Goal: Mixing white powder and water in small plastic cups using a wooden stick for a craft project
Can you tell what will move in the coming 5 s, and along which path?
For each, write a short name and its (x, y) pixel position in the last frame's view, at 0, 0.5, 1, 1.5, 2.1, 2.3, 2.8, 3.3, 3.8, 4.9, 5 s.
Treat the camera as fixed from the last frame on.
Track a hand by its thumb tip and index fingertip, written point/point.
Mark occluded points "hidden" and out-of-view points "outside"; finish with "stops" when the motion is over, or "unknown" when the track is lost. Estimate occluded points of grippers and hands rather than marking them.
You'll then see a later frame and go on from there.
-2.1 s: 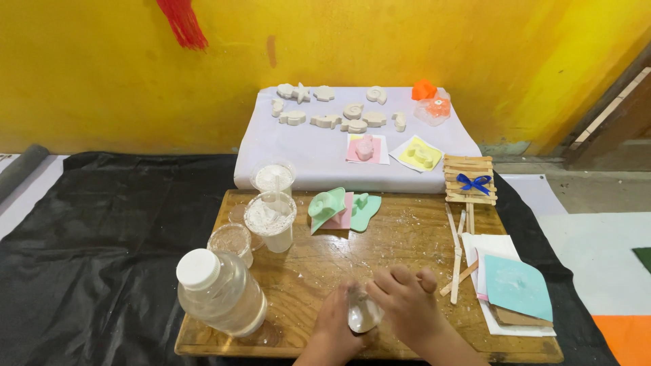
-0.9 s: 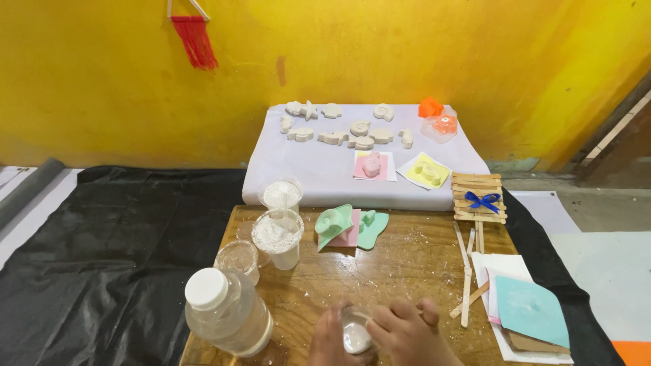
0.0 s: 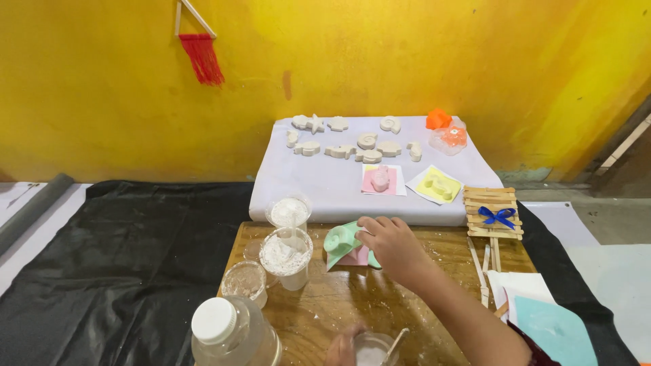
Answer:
small clear plastic cup of white paste: (373, 352) (374, 351) (377, 365) (382, 363) outside (378, 364) (380, 364) (378, 361) (379, 353) (391, 348) (394, 354)
wooden stirring stick: (395, 346) (395, 346) (395, 346) (397, 361) (373, 354) (383, 346) (387, 349) (388, 351) (393, 349) (409, 334) (401, 337)
green spiral shell mold: (343, 242) (355, 216) (420, 314) stops
left hand: (355, 327)/(368, 328) (355, 328)/(369, 331) outside/(369, 331) outside/(373, 332) outside/(373, 335) outside/(372, 332) outside/(371, 331) outside/(373, 332) outside/(373, 323) outside/(385, 315) outside/(389, 320)
right hand: (377, 245)/(362, 241) (381, 217)/(382, 219) (448, 301)/(448, 305) (407, 363)/(404, 344) (391, 346)/(386, 352) (406, 346)/(398, 352) (399, 352)/(398, 355) (405, 352)/(400, 355) (407, 344)/(408, 351) (420, 327)/(421, 329) (412, 334)/(413, 334)

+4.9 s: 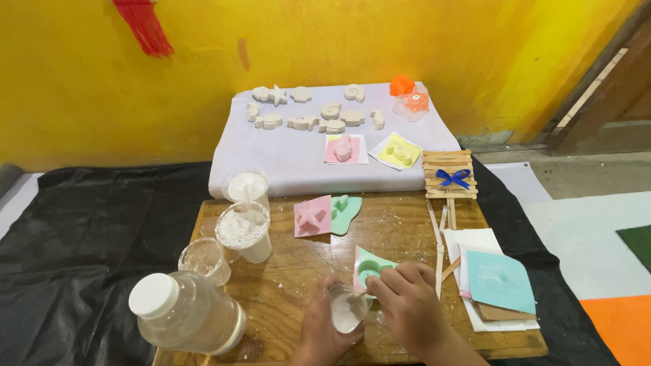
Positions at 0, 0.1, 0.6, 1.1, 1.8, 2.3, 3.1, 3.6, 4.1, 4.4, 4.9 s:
small clear plastic cup of white paste: (348, 309) (351, 314) (347, 315) (349, 319) (347, 321) (350, 325) (351, 326) (351, 326) (350, 326) (352, 320) (347, 305)
wooden stirring stick: (360, 294) (353, 297) (349, 305) (352, 303) (363, 310) (355, 309) (370, 320) (358, 314) (363, 319) (365, 307) (364, 299)
left hand: (366, 323)/(342, 280) (365, 325)/(346, 283) (364, 330)/(344, 290) (365, 328)/(343, 290) (366, 329)/(342, 294) (367, 330)/(351, 300) (366, 327)/(347, 301) (365, 335)/(342, 299) (363, 335)/(346, 298) (363, 329)/(351, 298) (360, 317)/(343, 284)
right hand: (370, 287)/(371, 289) (363, 293)/(364, 293) (373, 296)/(361, 297) (374, 293)/(367, 298) (382, 295)/(376, 304) (367, 304)/(370, 307) (384, 304)/(382, 315) (381, 304)/(382, 310) (379, 306)/(376, 315) (398, 291)/(383, 302) (387, 283)/(375, 292)

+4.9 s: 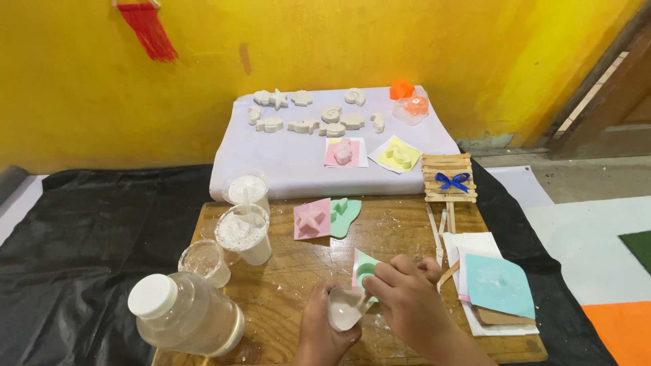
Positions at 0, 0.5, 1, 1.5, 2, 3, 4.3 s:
small clear plastic cup of white paste: (346, 308) (343, 298) (343, 286) (347, 284) (350, 281) (351, 275) (360, 274)
wooden stirring stick: (363, 302) (357, 299) (345, 282) (346, 268) (352, 261) (354, 263) (367, 254)
left hand: (358, 320)/(342, 287) (357, 308)/(339, 279) (361, 301)/(342, 269) (361, 297)/(345, 268) (361, 297)/(348, 264) (358, 296)/(342, 259) (360, 296)/(353, 259)
right hand: (385, 286)/(373, 294) (370, 283)/(362, 288) (354, 261)/(358, 272) (359, 253)/(362, 262) (365, 241)/(367, 255) (366, 246)/(367, 259) (378, 239)/(380, 253)

